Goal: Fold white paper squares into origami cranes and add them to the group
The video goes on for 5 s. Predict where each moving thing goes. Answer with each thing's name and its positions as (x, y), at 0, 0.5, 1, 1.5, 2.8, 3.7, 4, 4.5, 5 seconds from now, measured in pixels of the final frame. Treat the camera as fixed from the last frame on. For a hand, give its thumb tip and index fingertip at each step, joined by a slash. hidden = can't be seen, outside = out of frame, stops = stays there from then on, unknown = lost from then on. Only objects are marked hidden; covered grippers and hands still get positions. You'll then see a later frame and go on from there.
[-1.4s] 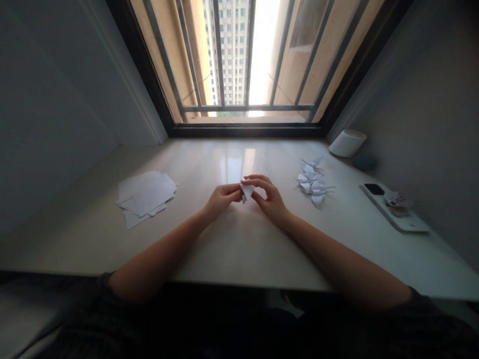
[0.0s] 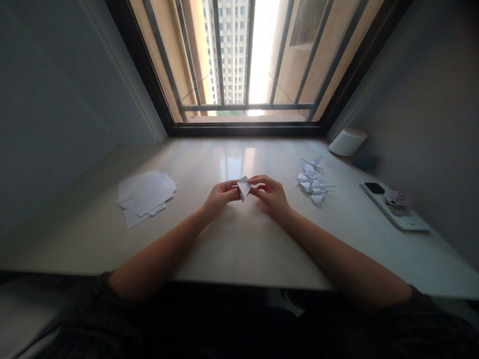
left hand: (244, 189)/(247, 183) (245, 189)/(247, 183) (245, 189)/(245, 182) (244, 188)/(243, 187) (243, 185)/(244, 188) (239, 180)/(240, 182) (235, 177)/(239, 181) (225, 169)/(236, 178) (243, 186)/(244, 188)
right hand: (249, 189)/(249, 184) (249, 191)/(248, 186) (248, 190)/(249, 185) (249, 185)/(248, 180) (245, 190)/(242, 183) (242, 194)/(246, 200) stops

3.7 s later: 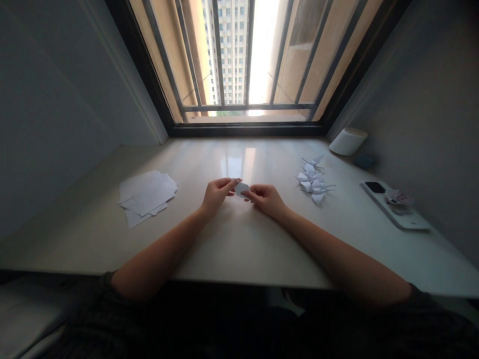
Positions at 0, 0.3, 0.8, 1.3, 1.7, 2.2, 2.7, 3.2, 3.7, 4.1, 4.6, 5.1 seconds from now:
left hand: (239, 180)/(241, 182) (236, 177)/(239, 181) (226, 169)/(236, 178) (244, 186)/(244, 188) (240, 181)/(242, 182) (237, 178)/(240, 183) (234, 177)/(238, 183) (226, 170)/(235, 171) (241, 181)/(245, 179) stops
right hand: (243, 193)/(247, 200) (242, 193)/(246, 200) (243, 192)/(245, 199) (242, 192)/(244, 199) (241, 193)/(243, 200) (242, 194)/(242, 200) (241, 195)/(243, 201) (249, 186)/(247, 190) (245, 194)/(240, 182) (248, 190)/(246, 181) stops

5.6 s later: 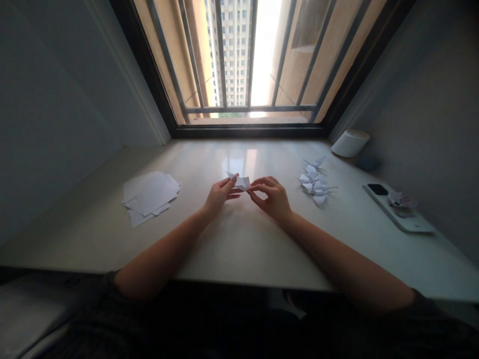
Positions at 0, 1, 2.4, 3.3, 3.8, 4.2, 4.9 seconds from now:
partly folded white origami paper: (241, 182) (241, 182) (243, 190) (247, 193) (248, 184) (246, 184) (247, 188)
left hand: (238, 178)/(241, 177) (247, 187)/(243, 172) (250, 195)/(251, 184) (255, 199)/(254, 195) (248, 192)/(249, 181) (242, 189)/(246, 178) (245, 190)/(247, 185)
right hand: (249, 192)/(247, 192) (247, 193)/(246, 193) (251, 194)/(253, 191) (253, 194)/(245, 188) (254, 189)/(249, 178) (247, 194)/(247, 177) (251, 191)/(246, 183)

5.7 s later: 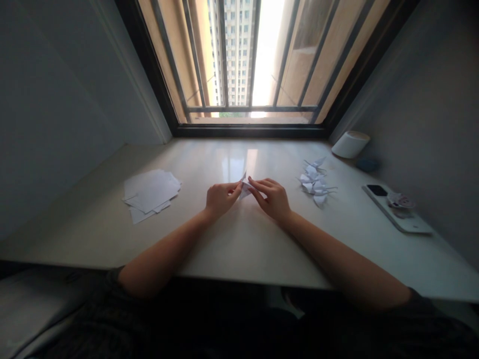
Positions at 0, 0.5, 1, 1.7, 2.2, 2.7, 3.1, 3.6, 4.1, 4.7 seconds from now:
left hand: (242, 185)/(243, 186) (238, 185)/(239, 174) (243, 190)/(245, 178) (247, 193)/(249, 179) (249, 193)/(250, 185) (248, 193)/(250, 189) (249, 189)/(248, 180) (248, 189)/(250, 186) stops

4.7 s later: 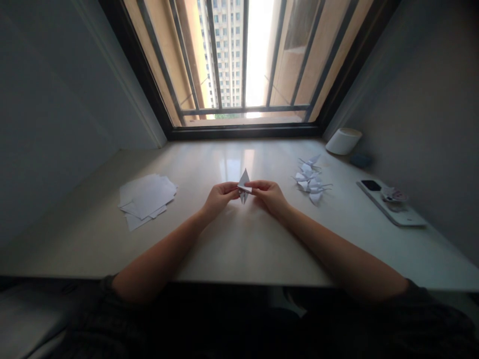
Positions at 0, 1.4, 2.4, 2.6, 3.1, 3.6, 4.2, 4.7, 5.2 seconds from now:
left hand: (244, 191)/(244, 186) (243, 187)/(244, 187) (241, 187)/(242, 189) (244, 189)/(244, 190) (238, 182)/(240, 185) (234, 179)/(238, 186) (236, 180)/(237, 183) (245, 190)/(242, 197) (246, 190)/(241, 199)
right hand: (247, 189)/(246, 185) (246, 190)/(243, 183) (242, 193)/(246, 200) (242, 192)/(246, 200) (242, 195)/(245, 202) (241, 196)/(246, 204) (245, 189)/(249, 198) (247, 186)/(244, 192) (247, 187)/(246, 195)

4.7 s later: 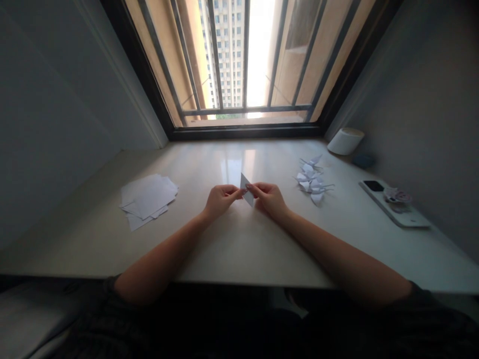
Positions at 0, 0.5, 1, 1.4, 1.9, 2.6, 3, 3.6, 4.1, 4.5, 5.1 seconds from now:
left hand: (246, 190)/(243, 198) (247, 190)/(242, 199) (248, 197)/(242, 204) (251, 194)/(247, 201) (248, 195)/(243, 203) (249, 196)/(242, 205) (249, 197)/(244, 204) (242, 191)/(241, 197) (247, 192)/(241, 172) (242, 186)/(237, 176) (247, 192)/(246, 185)
right hand: (249, 186)/(246, 193) (248, 188)/(248, 195) (245, 191)/(248, 199) (250, 185)/(251, 192) (247, 191)/(246, 194) (257, 179)/(253, 189) (259, 178)/(255, 184) (264, 173)/(261, 183) (262, 174)/(257, 181) (253, 185)/(251, 174) (249, 189)/(247, 182)

